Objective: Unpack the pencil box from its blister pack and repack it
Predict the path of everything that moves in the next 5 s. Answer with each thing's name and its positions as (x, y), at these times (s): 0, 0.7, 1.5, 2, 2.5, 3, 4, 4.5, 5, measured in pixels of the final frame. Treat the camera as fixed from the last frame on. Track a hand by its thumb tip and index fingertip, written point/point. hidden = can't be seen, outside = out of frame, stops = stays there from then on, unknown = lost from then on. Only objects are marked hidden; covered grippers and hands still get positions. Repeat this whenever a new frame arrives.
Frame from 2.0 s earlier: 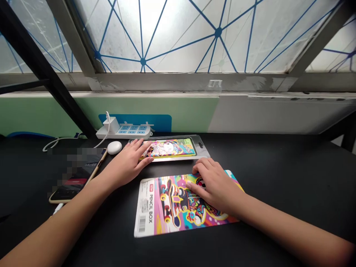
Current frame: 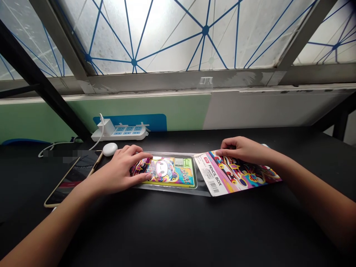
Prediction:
colorful cartoon pencil box: (160, 170) (162, 169) (165, 173) (166, 174) hidden hidden (170, 153) (168, 167) (172, 167)
clear plastic blister tray: (166, 178) (167, 176) (168, 178) (167, 179) hidden hidden (172, 156) (170, 169) (175, 169)
printed cardboard backing card: (239, 171) (242, 170) (229, 177) (231, 176) (183, 176) (183, 177) (172, 147) (170, 183) (176, 186)
left hand: (151, 176)/(153, 158) (153, 172)/(153, 157) (134, 143)/(143, 146) (106, 141)/(138, 132) (112, 141)/(136, 134) (141, 155)/(141, 142) (120, 139)/(145, 147) (147, 169)/(152, 155) (148, 182)/(157, 156)
right hand: (215, 155)/(224, 158) (212, 154)/(227, 158) (205, 158)/(210, 162) (209, 168)/(203, 151) (150, 169)/(155, 157) (199, 152)/(200, 153) (206, 155)/(211, 156) (200, 180)/(192, 166) (194, 172)/(192, 160)

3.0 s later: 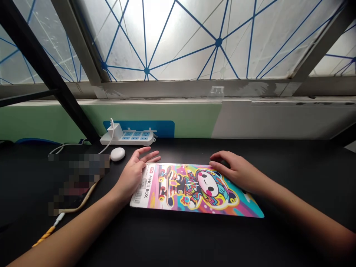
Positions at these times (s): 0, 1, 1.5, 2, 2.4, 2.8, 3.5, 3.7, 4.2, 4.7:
colorful cartoon pencil box: hidden (183, 164) (178, 178) (183, 179) (188, 177) (185, 170) hidden hidden hidden hidden
clear plastic blister tray: hidden (183, 167) (179, 181) (185, 181) (191, 179) (188, 170) hidden hidden hidden hidden
printed cardboard backing card: (192, 189) (183, 157) (179, 196) (185, 200) (191, 196) (188, 153) (191, 172) (192, 172) (199, 175) (212, 178)
left hand: (150, 163)/(150, 149) (133, 148)/(155, 156) (157, 180)/(161, 164) (157, 193)/(167, 165) (164, 192)/(171, 161) (157, 168)/(152, 141) (158, 182)/(163, 183) (161, 181)/(163, 176) (152, 165)/(154, 159) (166, 173)/(162, 160)
right hand: (211, 163)/(211, 165) (220, 169)/(226, 171) (213, 196)/(204, 180) (206, 186)/(203, 172) (211, 175)/(212, 159) (215, 177)/(217, 155) (206, 188)/(199, 182) (204, 195)/(193, 180) (201, 202)/(191, 177) (196, 213)/(181, 181)

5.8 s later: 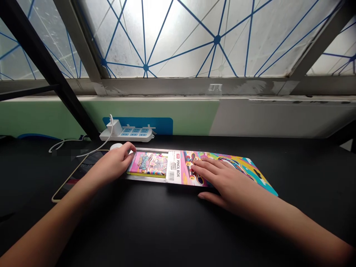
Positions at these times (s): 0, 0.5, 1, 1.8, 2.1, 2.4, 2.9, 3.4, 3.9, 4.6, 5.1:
colorful cartoon pencil box: (157, 164) (162, 166) (164, 166) (160, 159) (165, 156) (177, 158) (175, 161) (176, 157) (175, 159) (175, 158) (172, 146)
clear plastic blister tray: (159, 172) (164, 178) (163, 175) (163, 165) (167, 162) (180, 165) (179, 167) (179, 164) (178, 165) (174, 171) (170, 161)
printed cardboard backing card: (219, 171) (215, 168) (217, 168) (263, 155) (220, 205) (182, 203) (181, 195) (181, 192) (178, 194) (179, 173) (179, 173)
left hand: (134, 154)/(135, 152) (162, 175)/(166, 160) (173, 184)/(168, 158) (152, 160)/(155, 152) (159, 159)/(161, 153) (173, 163)/(173, 154) (169, 165)/(172, 155) (170, 163)/(172, 153) (168, 163)/(170, 153) (167, 160)/(165, 149) (160, 155)/(153, 143)
right hand: (200, 192)/(190, 168) (193, 190)/(184, 165) (189, 191)/(181, 166) (241, 160)/(213, 150) (188, 236)/(156, 212) (144, 231)/(137, 205) (150, 209)/(141, 195) (150, 205)/(145, 191) (159, 190)/(162, 191) (185, 167)/(190, 151) (195, 152)/(192, 144)

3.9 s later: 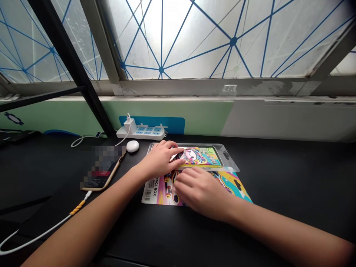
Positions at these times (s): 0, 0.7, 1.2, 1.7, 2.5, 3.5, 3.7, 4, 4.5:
colorful cartoon pencil box: (190, 156) (189, 156) (190, 143) (200, 195) (208, 204) (202, 191) (201, 189) (203, 190) (197, 189)
printed cardboard backing card: (196, 188) (197, 169) stops
left hand: (184, 160)/(185, 151) (183, 157)/(180, 147) (178, 152)/(171, 140) (165, 209)/(168, 188) (164, 215)/(162, 164) (163, 195)/(166, 182) (166, 196)/(165, 182) (164, 194)/(159, 169) (168, 207)/(162, 171)
right hand: (177, 184)/(179, 186) (200, 165)/(203, 150) (212, 150)/(210, 142) (244, 221)/(234, 216) (252, 172)/(244, 176) (238, 195)/(237, 184) (237, 187)/(233, 175) (235, 184)/(239, 194) (231, 186)/(231, 183)

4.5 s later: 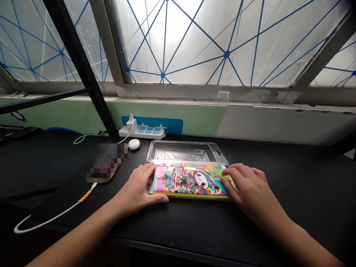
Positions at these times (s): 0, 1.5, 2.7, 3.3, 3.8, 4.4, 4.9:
colorful cartoon pencil box: (192, 182) (192, 184) (193, 173) (184, 148) (184, 150) (179, 148) (178, 149)
printed cardboard backing card: (189, 163) (189, 163) (189, 163) (189, 163) (189, 177) (198, 185) (201, 200)
left hand: (167, 197)/(161, 167) (156, 188)/(157, 165) (161, 182)/(159, 153) (163, 152)/(158, 139) (168, 158)/(165, 143) (164, 155)/(168, 145) (169, 157)/(173, 146)
right hand: (221, 178)/(221, 177) (208, 250)/(205, 221) (233, 189)/(230, 165) (211, 158)/(210, 146) (205, 171)/(200, 160) (196, 201)/(188, 177) (197, 182)/(206, 179)

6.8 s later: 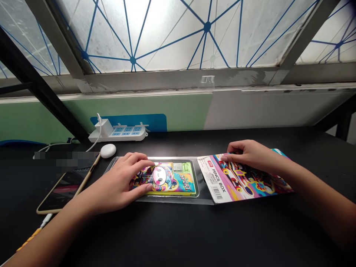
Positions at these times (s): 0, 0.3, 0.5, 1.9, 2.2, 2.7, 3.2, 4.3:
clear plastic blister tray: (164, 183) (166, 185) (165, 186) (123, 191) hidden hidden hidden (170, 178)
printed cardboard backing card: (248, 177) (238, 183) (235, 182) (190, 188) (181, 190) (186, 188) (183, 187) (170, 195)
left hand: (149, 185)/(156, 168) (155, 184)/(158, 168) (159, 183)/(159, 168) (97, 152)/(134, 144) (123, 153)/(133, 145) (140, 161)/(138, 148) (140, 152)/(141, 150) (141, 194)/(151, 162)
right hand: (218, 160)/(232, 162) (212, 160)/(223, 165) (208, 161)/(220, 167) (154, 180)/(162, 168) (141, 178)/(148, 164) (186, 171)/(189, 165) (187, 172)/(193, 164) (179, 194)/(182, 194)

